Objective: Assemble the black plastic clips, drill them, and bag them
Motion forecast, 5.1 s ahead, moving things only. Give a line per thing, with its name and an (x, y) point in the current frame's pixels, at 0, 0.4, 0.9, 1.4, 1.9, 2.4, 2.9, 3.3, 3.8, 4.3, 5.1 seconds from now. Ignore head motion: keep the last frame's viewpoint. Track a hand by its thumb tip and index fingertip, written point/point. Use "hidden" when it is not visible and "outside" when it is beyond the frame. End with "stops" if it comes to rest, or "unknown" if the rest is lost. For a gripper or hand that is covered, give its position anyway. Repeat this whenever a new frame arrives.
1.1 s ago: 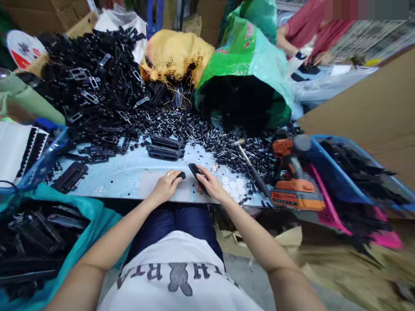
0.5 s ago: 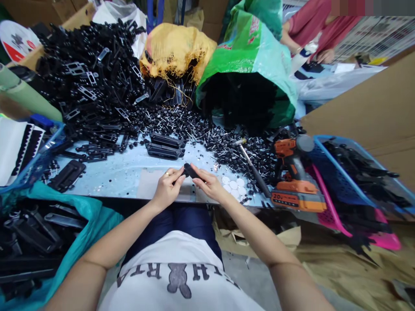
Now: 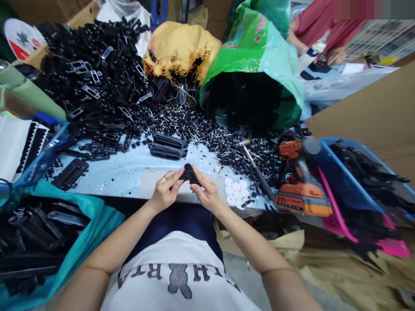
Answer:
black plastic clip housing: (192, 175) (190, 168) (187, 167) (182, 183) (181, 179) (167, 179) (162, 181) (162, 182) (163, 180) (181, 179) (181, 179)
black slotted clip lever: (184, 175) (184, 169) (182, 162) hidden hidden hidden hidden hidden hidden (169, 189) (167, 188)
long black plastic strip: hidden hidden hidden hidden (230, 125) (210, 174) (192, 188) (190, 187) (191, 184) (207, 186) (207, 186)
left hand: (180, 181)/(185, 168) (182, 170)/(185, 155) (177, 165)/(184, 153) (178, 180)/(188, 174) (183, 177)/(186, 161) (194, 182)/(197, 173) (192, 194)/(189, 176) (189, 191)/(187, 174) (192, 193)/(190, 176) (201, 144)/(202, 145) (165, 173)/(164, 172)
right hand: (190, 184)/(191, 164) (193, 176)/(195, 156) (185, 177)/(189, 156) (217, 120)/(221, 113) (230, 128)/(227, 127) (205, 187)/(200, 180) (198, 193)/(201, 188) (199, 189)/(201, 185) (199, 186)/(203, 181) (216, 158)/(214, 154) (210, 162)/(207, 158)

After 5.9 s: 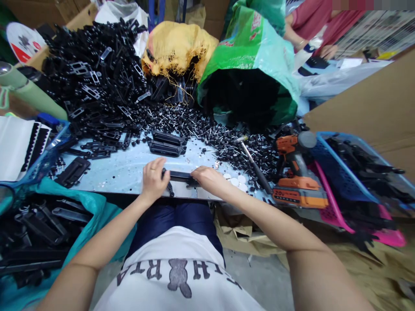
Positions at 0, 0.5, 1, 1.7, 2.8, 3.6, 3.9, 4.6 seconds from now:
black plastic clip housing: (179, 175) (178, 178) (177, 178) (181, 178) (182, 180) (168, 170) (166, 158) (165, 159)
long black plastic strip: (194, 182) (197, 183) (212, 182) (212, 182) (199, 184) (177, 177) hidden hidden
left hand: (172, 172)/(172, 162) (194, 188)/(194, 176) (174, 187)/(170, 192) (191, 182)/(193, 171) (186, 180)/(180, 178) (172, 178)/(175, 170) (172, 159)/(171, 148) (119, 130)/(119, 130)
right hand: (197, 177)/(194, 178) (199, 188)/(193, 176) (166, 184)/(159, 174) (172, 198)/(175, 192) (201, 186)/(211, 183) (191, 123)/(192, 122) (165, 106)/(166, 106) (171, 91)/(174, 91)

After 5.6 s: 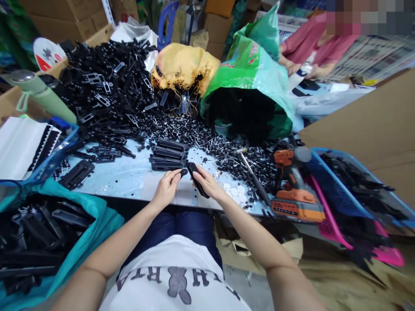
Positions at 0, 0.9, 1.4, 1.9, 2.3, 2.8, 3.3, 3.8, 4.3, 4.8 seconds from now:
black plastic clip housing: (197, 179) (191, 181) (191, 178) (212, 183) (219, 183) (219, 183) (205, 181) (200, 177) (198, 183) (219, 187)
black slotted clip lever: (182, 173) (185, 175) (187, 185) (170, 184) (314, 159) hidden hidden hidden hidden hidden
black slotted clip lever: hidden hidden hidden hidden hidden hidden (181, 164) (191, 175) (189, 174) (150, 176)
left hand: (177, 174)/(182, 171) (183, 179)/(186, 168) (190, 187)/(192, 192) (168, 191)/(161, 197) (180, 187)/(178, 177) (136, 140)/(138, 136) (178, 164)/(176, 166) (190, 180)/(193, 169) (184, 167)/(188, 170) (159, 181)/(155, 185)
right hand: (195, 174)/(189, 165) (191, 180)/(187, 165) (195, 180)/(188, 167) (209, 189)/(208, 172) (317, 168)/(319, 168) (244, 177)/(242, 170) (204, 170)/(200, 163) (197, 179)/(194, 164) (198, 183)/(199, 167) (209, 194)/(206, 182)

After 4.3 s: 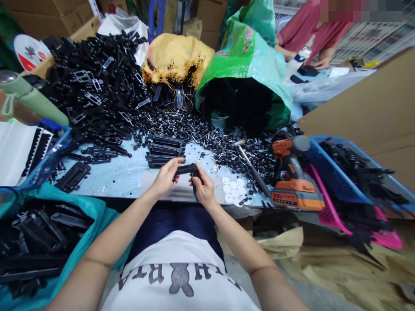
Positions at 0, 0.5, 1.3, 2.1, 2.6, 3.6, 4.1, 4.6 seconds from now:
black plastic clip housing: (195, 178) (217, 181) (211, 180) stops
black slotted clip lever: (185, 169) (146, 174) hidden hidden hidden hidden hidden hidden
black slotted clip lever: hidden hidden hidden (157, 175) (175, 187) hidden hidden hidden
black slotted clip lever: hidden hidden hidden hidden hidden hidden (111, 152) (175, 188)
left hand: (179, 163)/(184, 166) (155, 179)/(152, 182) unknown
right hand: (194, 178)/(195, 162) (207, 188)/(203, 176) (275, 166)/(273, 162) (224, 163)/(224, 155) (180, 191)/(178, 185) (328, 142)/(335, 151) (230, 151)/(231, 148) (181, 189)/(178, 187)

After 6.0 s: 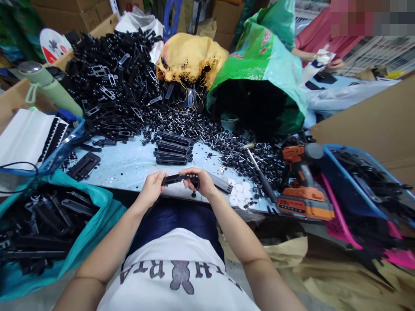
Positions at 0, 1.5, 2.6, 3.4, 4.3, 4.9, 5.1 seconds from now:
black slotted clip lever: hidden hidden hidden (172, 166) (184, 175) (179, 183) (177, 184)
left hand: (167, 171)/(170, 179) (213, 197)/(219, 180) (114, 135)/(114, 128) (168, 171)/(168, 165) (147, 163)/(141, 160) (174, 190)/(173, 194) (173, 190)/(175, 188)
right hand: (185, 178)/(177, 175) (302, 184)/(292, 183) (326, 151)/(336, 131) (169, 164)/(169, 163) (186, 172)/(185, 167) (180, 181)/(176, 182) (176, 183)/(179, 184)

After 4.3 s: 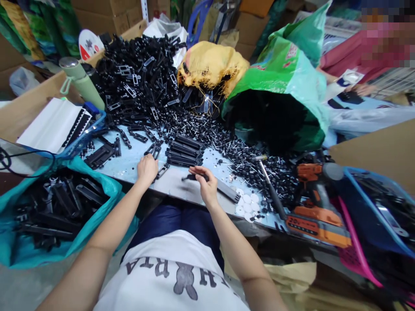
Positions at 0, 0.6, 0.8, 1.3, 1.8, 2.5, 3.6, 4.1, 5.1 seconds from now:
black plastic clip housing: (227, 191) (227, 191) (227, 191) (227, 191) (227, 191) (227, 191) (217, 183) (207, 188) (198, 185)
black slotted clip lever: (193, 177) (188, 185) (185, 185) (195, 180) (205, 183) (204, 179) hidden hidden hidden
black slotted clip lever: (161, 173) (161, 173) (161, 173) (161, 171) (195, 190) (186, 175) (186, 173) (193, 177) (190, 174)
left hand: (158, 161)/(153, 157) (184, 190)/(182, 194) (183, 190)/(184, 189) (164, 175)/(157, 170) (188, 195)/(184, 201) (177, 183)/(176, 178) (186, 176)/(187, 170) (196, 180)/(196, 178) (189, 178)/(190, 166)
right hand: (197, 174)/(196, 169) (190, 182)/(186, 183) (187, 183)/(188, 185) (202, 178)/(204, 175) (198, 187)/(195, 185) (354, 175)/(357, 175) (216, 184)/(220, 173) (208, 177)/(203, 170) (206, 174)/(205, 162)

